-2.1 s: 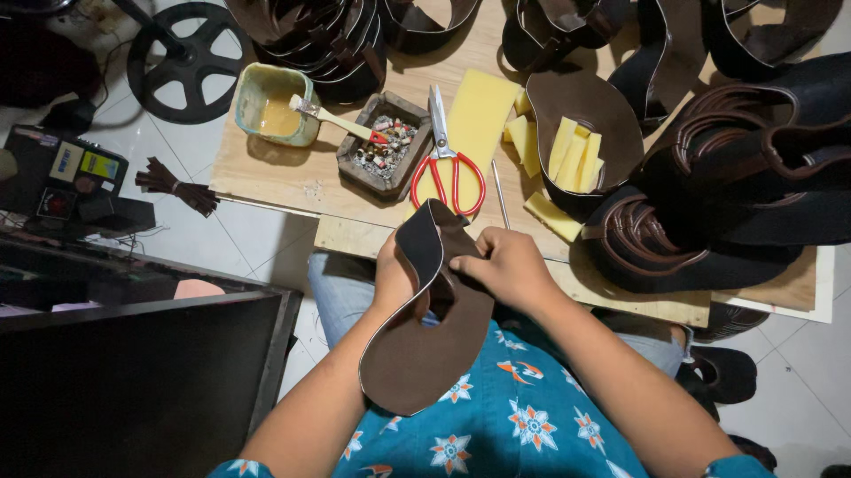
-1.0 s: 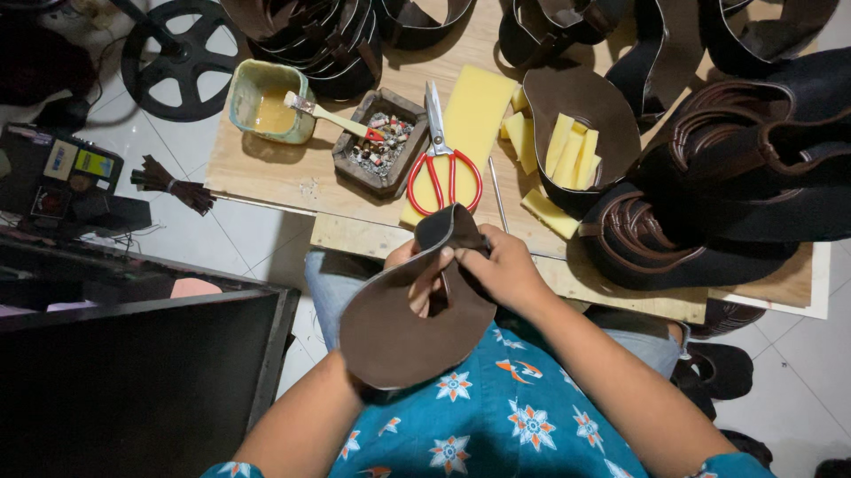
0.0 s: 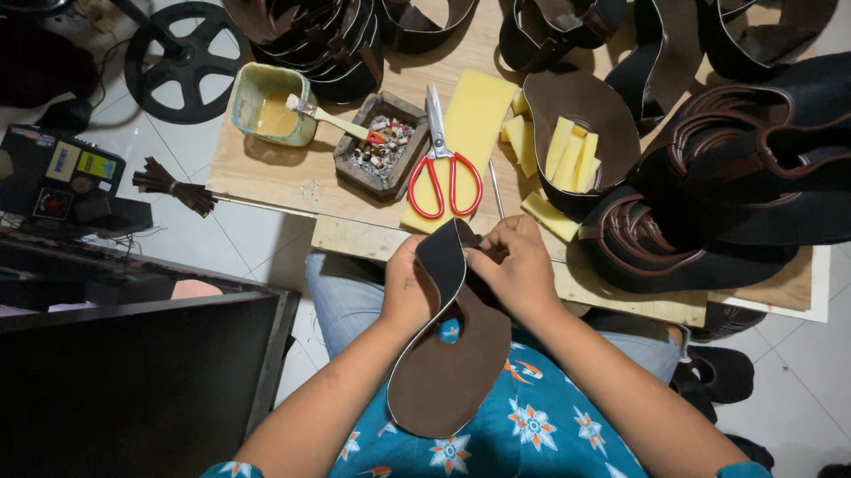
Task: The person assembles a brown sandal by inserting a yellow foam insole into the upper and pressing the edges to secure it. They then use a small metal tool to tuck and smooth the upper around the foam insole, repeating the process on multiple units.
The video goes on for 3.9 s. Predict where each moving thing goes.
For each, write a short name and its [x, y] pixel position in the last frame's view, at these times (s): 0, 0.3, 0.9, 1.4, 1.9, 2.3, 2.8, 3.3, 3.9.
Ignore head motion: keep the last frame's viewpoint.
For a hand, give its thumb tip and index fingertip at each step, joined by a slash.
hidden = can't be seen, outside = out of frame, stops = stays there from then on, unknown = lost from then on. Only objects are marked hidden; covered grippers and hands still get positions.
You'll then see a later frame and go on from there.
black and brown shoe upper: [449, 339] [449, 341] [451, 340] [460, 293] [457, 310] [441, 326] [433, 341] [428, 343] [407, 302]
left hand: [455, 259]/[447, 251] [453, 258]/[444, 254] [458, 262]/[445, 257] [451, 253]/[444, 238] [456, 257]/[449, 235] [457, 256]/[457, 236] [458, 266]/[460, 257] [453, 261]/[463, 249] [465, 317]/[440, 246]

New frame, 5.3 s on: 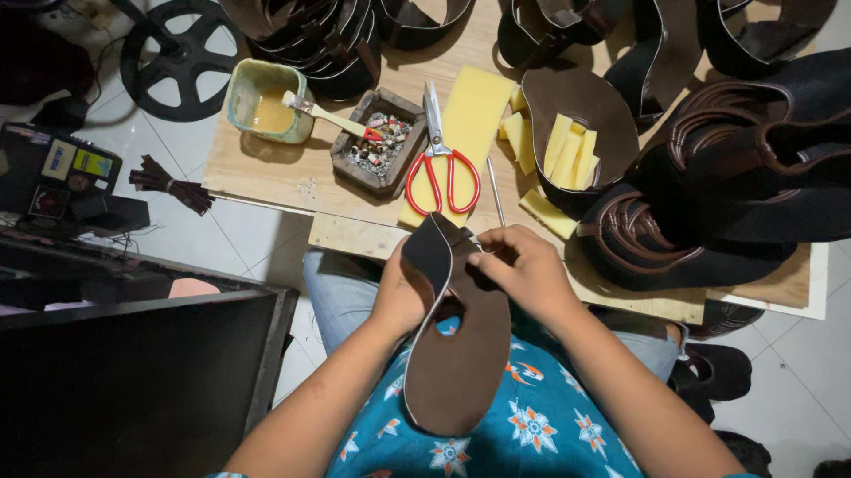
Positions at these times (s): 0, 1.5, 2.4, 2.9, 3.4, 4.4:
black and brown shoe upper: [456, 332] [448, 336] [442, 343] [427, 356] [420, 356] [446, 324]
left hand: [445, 259]/[442, 242] [452, 270]/[452, 250] [458, 285]/[455, 265] [453, 274]/[447, 261] [456, 273]/[460, 270] [453, 270]/[455, 256]
right hand: [480, 261]/[488, 244] [476, 273]/[477, 267] [470, 292]/[488, 282] [461, 307]/[473, 275] [463, 288]/[463, 286] [470, 283]/[475, 266]

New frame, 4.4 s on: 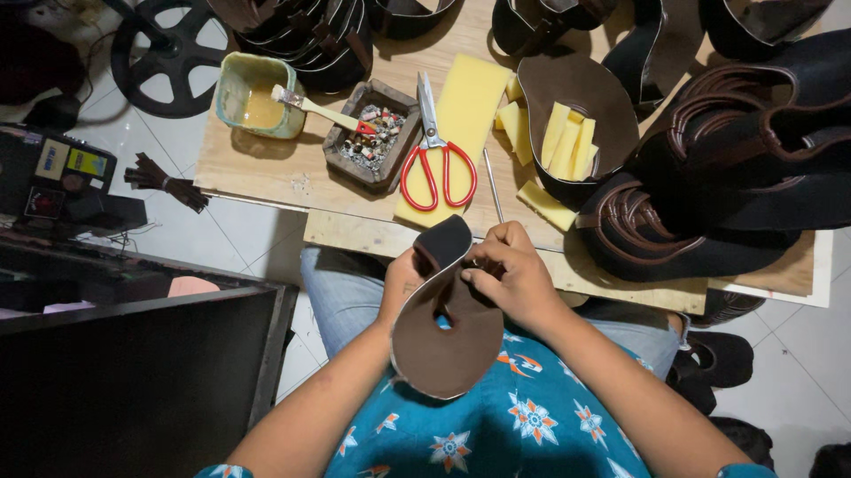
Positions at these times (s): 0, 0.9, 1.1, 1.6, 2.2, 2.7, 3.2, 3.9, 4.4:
black and brown shoe upper: [445, 319] [425, 304] [473, 267] [523, 181] [565, 144] [548, 140] [549, 144] [528, 124] [495, 163]
left hand: [452, 263]/[453, 249] [459, 273]/[476, 259] [444, 223]/[463, 211] [471, 185]/[477, 172] [469, 193]/[466, 166] [470, 199]/[466, 185] [447, 215]/[454, 173] [456, 234]/[461, 200] [458, 230]/[467, 232]
right hand: [469, 276]/[474, 259] [476, 263]/[486, 240] [489, 251]/[488, 222] [486, 198]/[480, 182] [500, 190]/[492, 181] [488, 209]/[498, 209] [504, 201]/[505, 193] [514, 260]/[515, 233] [502, 269]/[505, 270]

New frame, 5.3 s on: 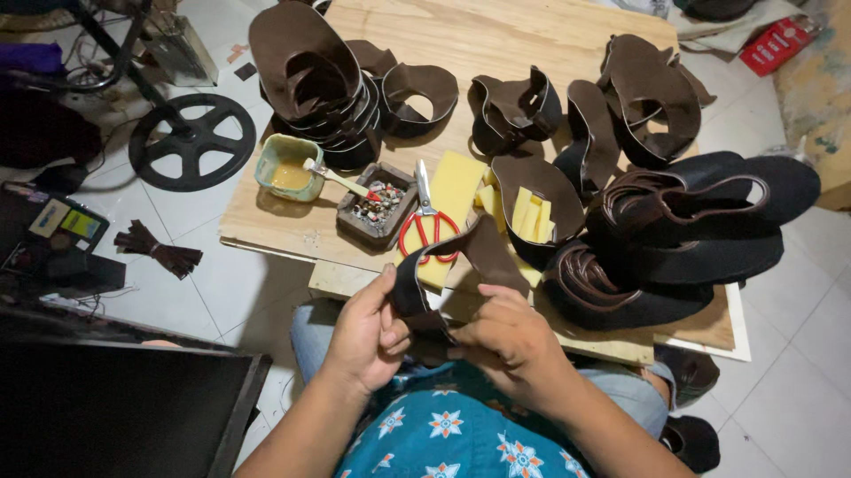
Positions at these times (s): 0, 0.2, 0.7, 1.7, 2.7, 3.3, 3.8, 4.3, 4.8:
black and brown shoe upper: [456, 276] [457, 275] [489, 197] [440, 72] stops
black and brown shoe upper: [419, 100] [419, 100] [419, 100] [419, 100] [438, 102] [440, 249] [442, 265] [408, 343] [365, 286]
left hand: [387, 267]/[412, 277] [391, 278]/[415, 283] [391, 270]/[403, 284] [390, 282]/[387, 285] [386, 277]/[383, 281] [446, 291]/[417, 257] [439, 303]/[414, 260] [379, 282]/[389, 247] [368, 250]/[351, 217]
right hand: [455, 360]/[457, 339] [458, 357]/[458, 332] [483, 281]/[481, 245] [526, 117]/[523, 100] [482, 99]/[491, 116] [508, 323]/[488, 302] [493, 329]/[481, 315] [470, 269]/[461, 258] [420, 226]/[410, 216]

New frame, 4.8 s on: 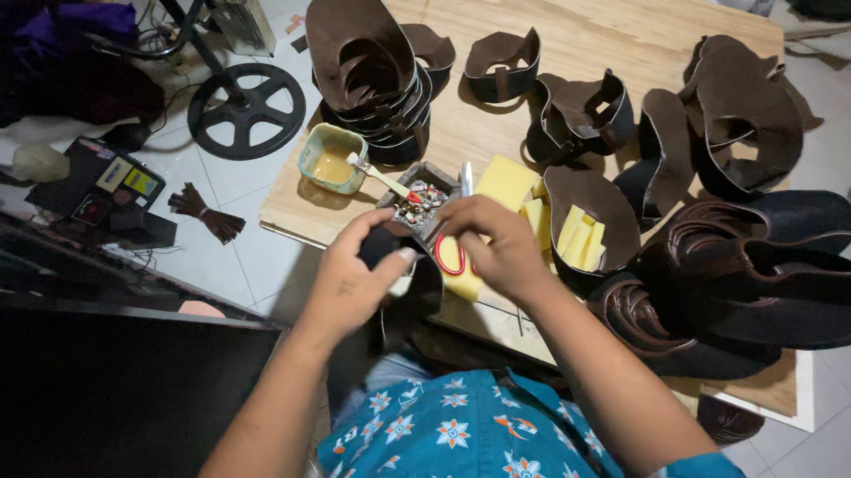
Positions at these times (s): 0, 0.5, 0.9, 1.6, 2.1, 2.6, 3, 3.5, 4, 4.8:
black and brown shoe upper: [395, 292] [415, 314] [435, 284] [466, 302] [465, 305] [460, 303] [406, 290] [392, 395] [393, 390] [406, 342]
red-handled scissors: [460, 228] [466, 222] [556, 269] [511, 357] [510, 362] [508, 361] [505, 256] [487, 239] stops
small yellow foam strip: hidden hidden hidden hidden hidden hidden hidden hidden [593, 212] [499, 331]
left hand: [403, 256]/[390, 218] [364, 277]/[372, 246] [394, 272]/[380, 219] [450, 278]/[432, 230] [435, 281]/[431, 233] [425, 277]/[419, 234] [309, 237]/[356, 234] [395, 286]/[425, 321] [395, 316]/[429, 322] [456, 320]/[461, 302]
right hand: [459, 236]/[450, 224] [465, 247]/[489, 226] [554, 312]/[558, 272] [513, 388]/[511, 389] [510, 391]/[510, 390] [509, 397]/[516, 394] [496, 296]/[495, 291] [564, 229]/[571, 194] [598, 208]/[607, 199] [502, 323]/[496, 321]

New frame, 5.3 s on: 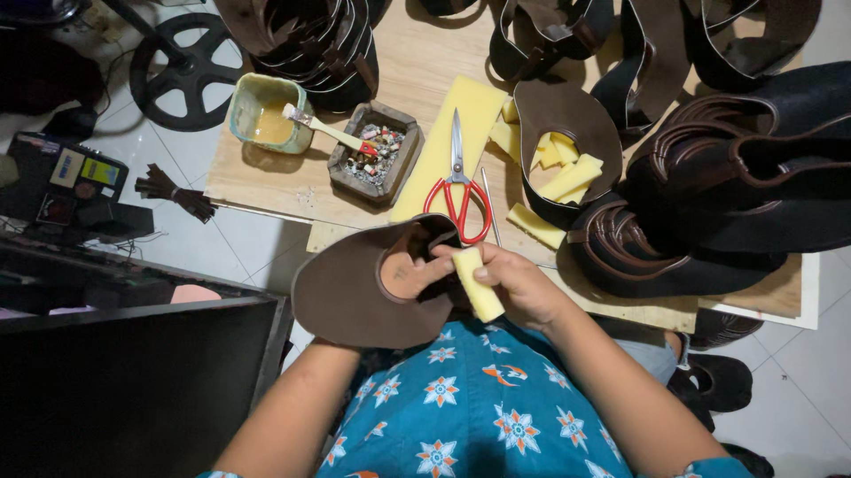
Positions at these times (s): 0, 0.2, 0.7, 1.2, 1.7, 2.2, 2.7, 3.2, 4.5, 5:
black and brown shoe upper: [372, 283] [376, 281] [383, 275] [389, 279] [398, 293] [399, 286] [393, 297] [401, 307] [405, 306] [391, 292]
small yellow foam strip: [477, 284] [475, 265] [455, 249] [453, 258] [462, 269] [462, 273] hidden hidden [464, 269] [453, 253]
left hand: [451, 290]/[460, 251] [446, 287]/[455, 251] [439, 249]/[440, 226] [442, 255]/[449, 250] [444, 270]/[440, 253] [442, 261]/[440, 249] [455, 283]/[451, 258] [461, 305]/[457, 258] [467, 297]/[468, 252] [445, 271]/[449, 265]
right hand: [478, 273]/[446, 253] [475, 252]/[433, 250] [463, 252]/[467, 245] [457, 252]/[466, 245] [466, 253]/[475, 233] [458, 260]/[462, 244] [458, 259]/[470, 253] [461, 258]/[473, 234] [471, 270]/[476, 273] [464, 274]/[468, 262]

